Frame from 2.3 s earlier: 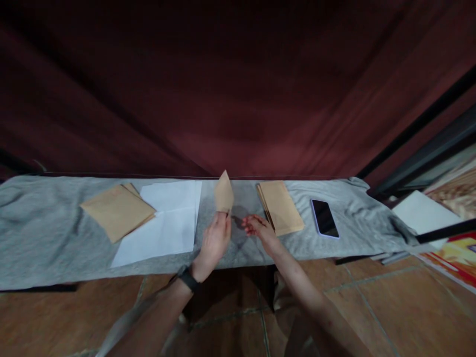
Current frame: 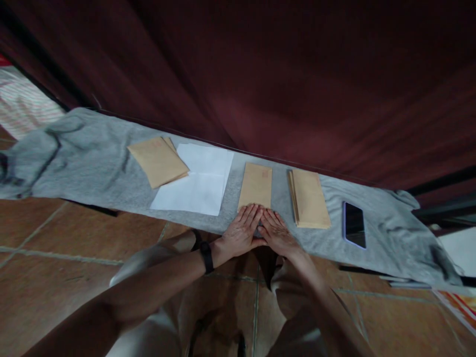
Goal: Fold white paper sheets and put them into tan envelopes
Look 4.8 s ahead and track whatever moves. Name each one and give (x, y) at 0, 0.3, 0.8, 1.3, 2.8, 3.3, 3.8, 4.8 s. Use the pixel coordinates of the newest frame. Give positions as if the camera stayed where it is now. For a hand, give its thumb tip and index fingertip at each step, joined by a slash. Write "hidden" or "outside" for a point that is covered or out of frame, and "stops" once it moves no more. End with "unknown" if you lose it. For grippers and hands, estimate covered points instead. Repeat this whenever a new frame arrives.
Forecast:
tan envelope: (256, 189) (255, 189) (255, 189) (257, 189) (261, 187) (318, 182) (313, 196) (311, 195)
left hand: (268, 245)/(264, 212) (265, 245)/(261, 214) (265, 244)/(261, 214) (262, 237)/(261, 214) (260, 207)/(253, 186) (270, 206)/(270, 203) (266, 207)/(266, 206) (229, 197)/(224, 182)
right hand: (260, 229)/(258, 214) (263, 229)/(262, 212) (265, 229)/(266, 211) (259, 230)/(261, 212) (262, 216)/(263, 201) (314, 201)/(311, 202) (319, 216)/(322, 218) (286, 213)/(283, 213)

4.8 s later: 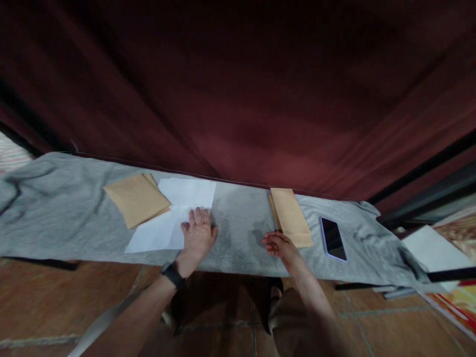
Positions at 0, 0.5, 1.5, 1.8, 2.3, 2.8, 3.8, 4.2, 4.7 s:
white paper sheet: (181, 212) (180, 212) (242, 224) (241, 225) (241, 224) (241, 224) (241, 218) stops
left hand: (214, 228)/(208, 214) (198, 226)/(198, 224) (224, 232)/(223, 218) (231, 234)/(233, 220) (235, 242)/(232, 225) (229, 261)/(240, 246) (221, 217)/(217, 221) (220, 211)/(214, 210) (221, 211)/(216, 208)
right hand: (269, 237)/(267, 237) (250, 239)/(249, 240) (263, 229)/(266, 216) (255, 232)/(255, 218) (252, 237)/(257, 223) (263, 239)/(260, 226) (265, 222)/(262, 226) (262, 221)/(264, 221) (245, 222)/(245, 211)

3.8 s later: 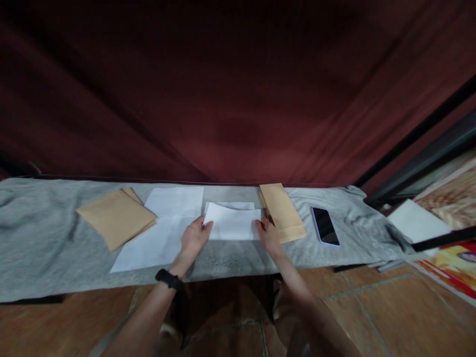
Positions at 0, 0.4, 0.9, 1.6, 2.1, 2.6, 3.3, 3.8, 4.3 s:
white paper sheet: (232, 221) (231, 219) (231, 219) (230, 219) (231, 219) (232, 219) (241, 215) (236, 224) (236, 227)
left hand: (210, 223)/(208, 227) (209, 217)/(204, 216) (211, 217)/(206, 214) (228, 226)/(221, 213) (223, 227)/(214, 215) (224, 227)/(218, 215) (226, 217)/(221, 216) (226, 234)/(224, 219) (240, 229)/(240, 217)
right hand: (256, 222)/(255, 225) (254, 220)/(257, 220) (236, 224)/(236, 213) (239, 227)/(241, 214) (254, 223)/(258, 213) (249, 221)/(252, 221) (234, 236)/(229, 240) (239, 229)/(233, 229) (232, 243)/(227, 229)

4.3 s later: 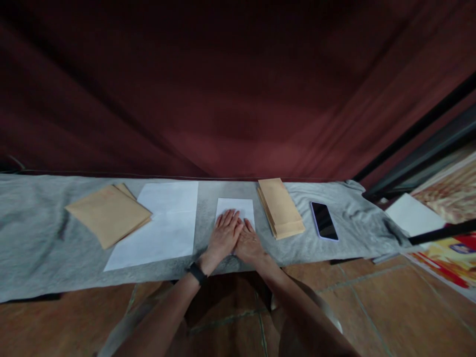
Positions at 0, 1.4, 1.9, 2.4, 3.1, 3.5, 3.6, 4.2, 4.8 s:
white paper sheet: (235, 223) (225, 210) (231, 214) (228, 221) stops
left hand: (238, 225)/(238, 213) (212, 207)/(211, 200) unknown
right hand: (231, 240)/(225, 225) (231, 233)/(229, 214) (238, 226)/(228, 231) (238, 230)/(236, 218) (238, 234)/(238, 220) (240, 231)/(241, 217) (243, 230)/(240, 217) (240, 227)/(239, 216) (241, 231)/(241, 218)

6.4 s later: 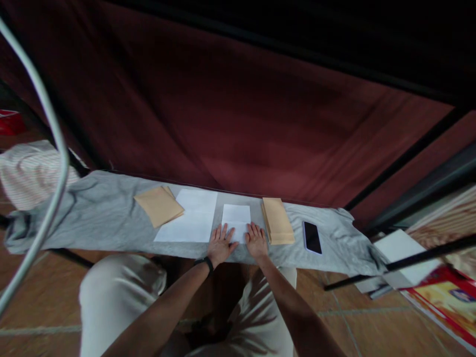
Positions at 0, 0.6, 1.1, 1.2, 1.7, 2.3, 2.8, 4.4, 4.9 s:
left hand: (237, 243)/(234, 229) (237, 232)/(238, 220) (237, 222)/(235, 212) (239, 220)/(239, 211) (236, 231)/(235, 221) (235, 233)/(235, 223) (235, 232)/(234, 221) (234, 222)/(233, 212) (230, 214)/(228, 208)
right hand: (248, 235)/(248, 225) (237, 222)/(236, 217) (246, 221)/(248, 213) (246, 221)/(248, 213) (247, 221)/(248, 213) (236, 218)/(236, 211) (242, 218)/(244, 210) (242, 226)/(243, 217) (253, 219)/(252, 215)

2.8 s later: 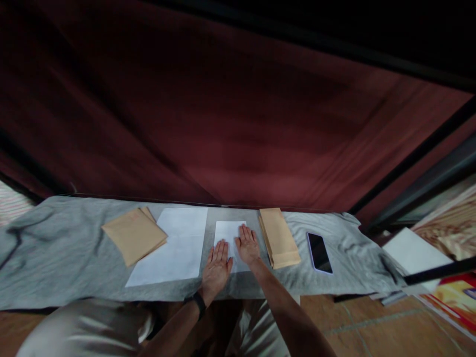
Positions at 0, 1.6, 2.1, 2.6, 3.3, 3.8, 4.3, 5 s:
white paper sheet: (231, 245) (231, 244) (232, 245) (234, 241) (233, 258) (233, 251) (233, 249) (232, 247)
left hand: (230, 260)/(228, 245) (228, 247)/(227, 234) (223, 236)/(221, 228) unknown
right hand: (238, 239)/(240, 228) (238, 251)/(239, 238) (250, 239)/(249, 233) (248, 224)/(248, 227) (255, 284)/(242, 274) (249, 270)/(247, 269) (248, 253)/(249, 255) unknown

